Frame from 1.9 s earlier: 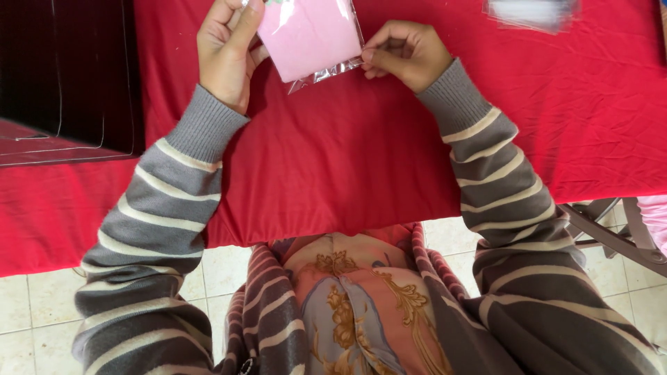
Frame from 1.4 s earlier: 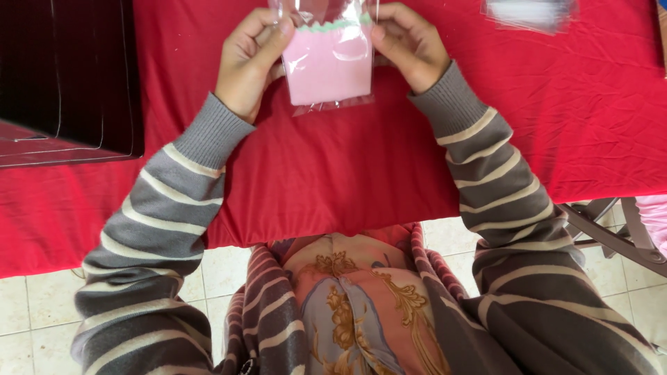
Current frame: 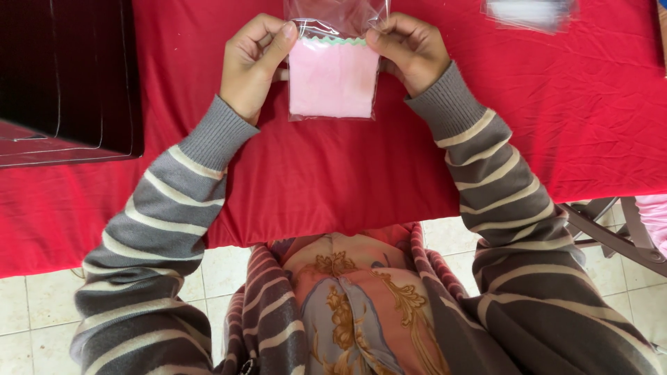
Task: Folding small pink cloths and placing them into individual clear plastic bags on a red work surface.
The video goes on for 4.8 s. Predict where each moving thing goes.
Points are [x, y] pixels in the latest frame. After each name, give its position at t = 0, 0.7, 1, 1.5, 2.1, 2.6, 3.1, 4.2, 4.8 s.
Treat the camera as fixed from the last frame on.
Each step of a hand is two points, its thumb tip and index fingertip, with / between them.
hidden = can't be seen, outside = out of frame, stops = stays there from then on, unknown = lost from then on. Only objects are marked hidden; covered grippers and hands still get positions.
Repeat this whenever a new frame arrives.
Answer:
clear plastic bag with folded pink and green cloths: [333, 65] [333, 64] [331, 61] [327, 60] [327, 61] [326, 60] [328, 56] [351, 59] [301, 18]
left hand: [294, 29]/[293, 41] [294, 33]/[289, 38] [293, 37]/[289, 27] [318, 63]/[302, 14] [352, 106]/[325, 42] [352, 98]/[325, 44] [326, 47]/[311, 49] [336, 100]/[335, 65] [262, 15]/[273, 22]
right hand: [368, 37]/[372, 39] [369, 35]/[366, 30] [370, 32]/[366, 31] [342, 62]/[351, 13] [319, 94]/[329, 42] [324, 86]/[328, 41] [361, 27]/[346, 20] [398, 29]/[391, 33] [363, 47]/[356, 57]

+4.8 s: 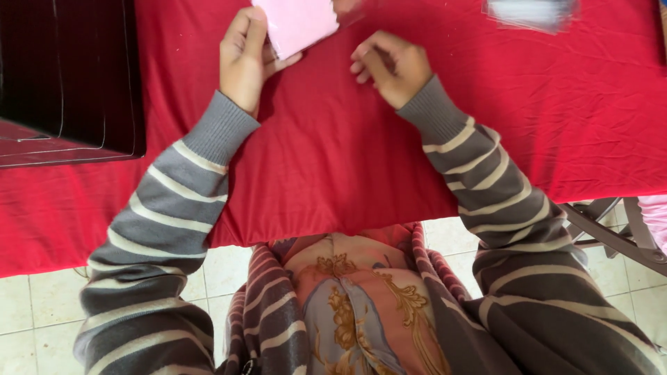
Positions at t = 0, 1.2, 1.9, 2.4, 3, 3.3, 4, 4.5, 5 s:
clear plastic bag with folded pink and green cloths: [301, 19] [347, 64] [335, 72] [334, 73] [329, 69] [334, 70] [335, 67] [325, 70] [325, 71]
left hand: [263, 16]/[274, 22] [304, 64]/[306, 47] [344, 96]/[328, 52] [366, 122]/[330, 57] [345, 84]/[326, 55] [328, 59]/[320, 60] [290, 36]/[299, 51] [281, 41]/[289, 42] [294, 59]/[285, 39]
right hand: [363, 48]/[357, 58] [366, 64]/[376, 17] [340, 96]/[342, 46] [329, 106]/[334, 57] [346, 79]/[337, 50] [373, 39]/[353, 32] [396, 16]/[371, 26] [413, 20]/[395, 28] [370, 56]/[363, 56]

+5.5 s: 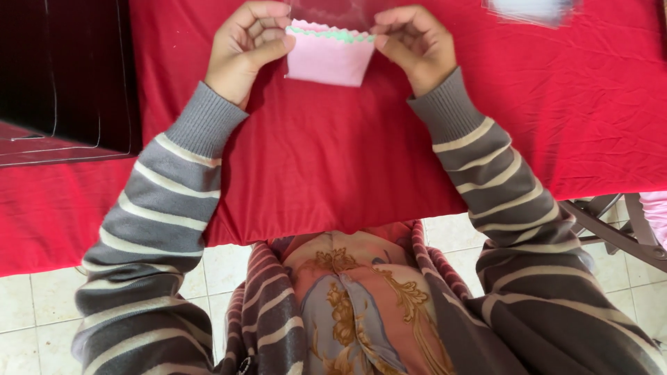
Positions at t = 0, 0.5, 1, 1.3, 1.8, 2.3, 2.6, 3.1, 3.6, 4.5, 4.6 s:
left hand: [294, 45]/[286, 13] [296, 30]/[293, 24] [292, 30]/[289, 24] [288, 26]/[288, 25] [290, 30]/[286, 10] [285, 9]/[290, 5] [293, 25]/[284, 7] [294, 23]/[296, 4] [302, 36]/[294, 7] [296, 31]/[284, 20] [296, 34]/[286, 17]
right hand: [375, 41]/[379, 24] [382, 32]/[382, 24] [381, 31]/[381, 24] [380, 32]/[395, 12] [380, 33]/[396, 23] [385, 15]/[376, 9] [379, 14]/[379, 11] [380, 10]/[378, 6] [383, 13]/[376, 8] [371, 29]/[374, 11] [370, 32]/[377, 8]

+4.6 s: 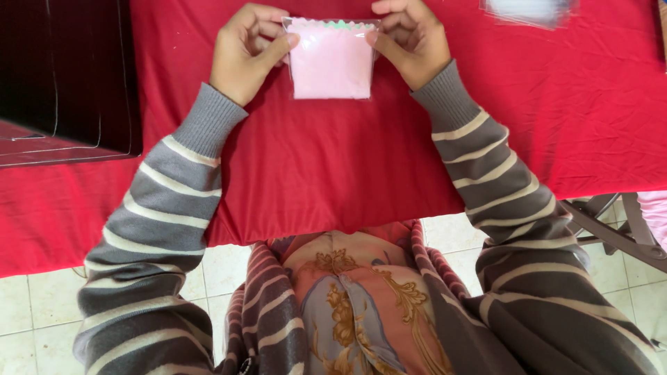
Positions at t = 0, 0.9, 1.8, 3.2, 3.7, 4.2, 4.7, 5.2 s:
clear plastic bag with folded pink and green cloths: [331, 58] [328, 78] [328, 76] stops
left hand: [295, 36]/[285, 20] [298, 53]/[287, 44] [296, 53]/[287, 46] [360, 111]/[322, 44] [360, 112]/[322, 44] [360, 108]/[322, 45] [359, 106]/[322, 45] [360, 102]/[322, 44]
right hand: [369, 34]/[375, 11] [359, 56]/[364, 51] [358, 53]/[366, 47] [320, 98]/[324, 50] stops

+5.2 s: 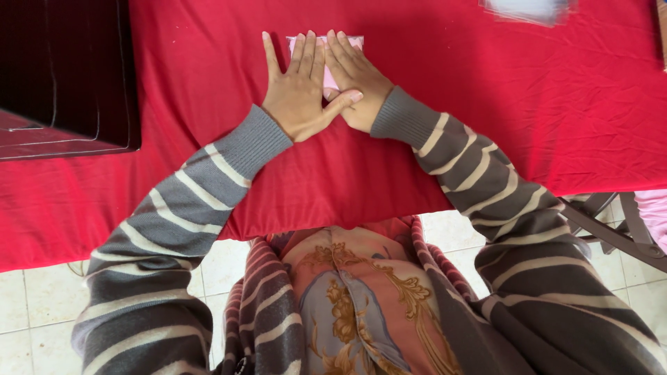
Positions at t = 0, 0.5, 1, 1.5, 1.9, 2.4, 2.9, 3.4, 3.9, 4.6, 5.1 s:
clear plastic bag with folded pink and green cloths: [326, 66] [331, 64] [324, 64] [318, 64] [319, 62] [320, 68] [324, 48] [326, 46] [342, 27] [345, 23] [337, 23]
left hand: [361, 96]/[323, 37] [325, 60]/[321, 42] [289, 30]/[300, 22] [349, 94]/[312, 32] [347, 88]/[312, 32] [310, 66]/[285, 35] [305, 43]/[289, 7] [309, 57]/[297, 43] [301, 42]/[294, 8] [305, 35]/[295, 2] [299, 38]/[287, 22]
right hand: [324, 88]/[324, 43] [355, 44]/[340, 30] [364, 45]/[352, 17] [321, 98]/[322, 49] [325, 92]/[320, 48] [341, 73]/[331, 38] [348, 53]/[356, 23] [354, 56]/[360, 41] [375, 33]/[382, 13] [385, 29]/[399, 12] [375, 48]/outside

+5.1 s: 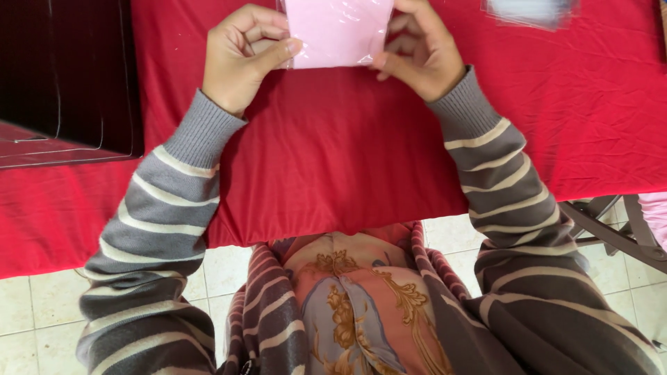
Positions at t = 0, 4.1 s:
left hand: [299, 45]/[287, 28] [248, 26]/[244, 49]
right hand: [375, 54]/[384, 4] [358, 69]/[362, 69]

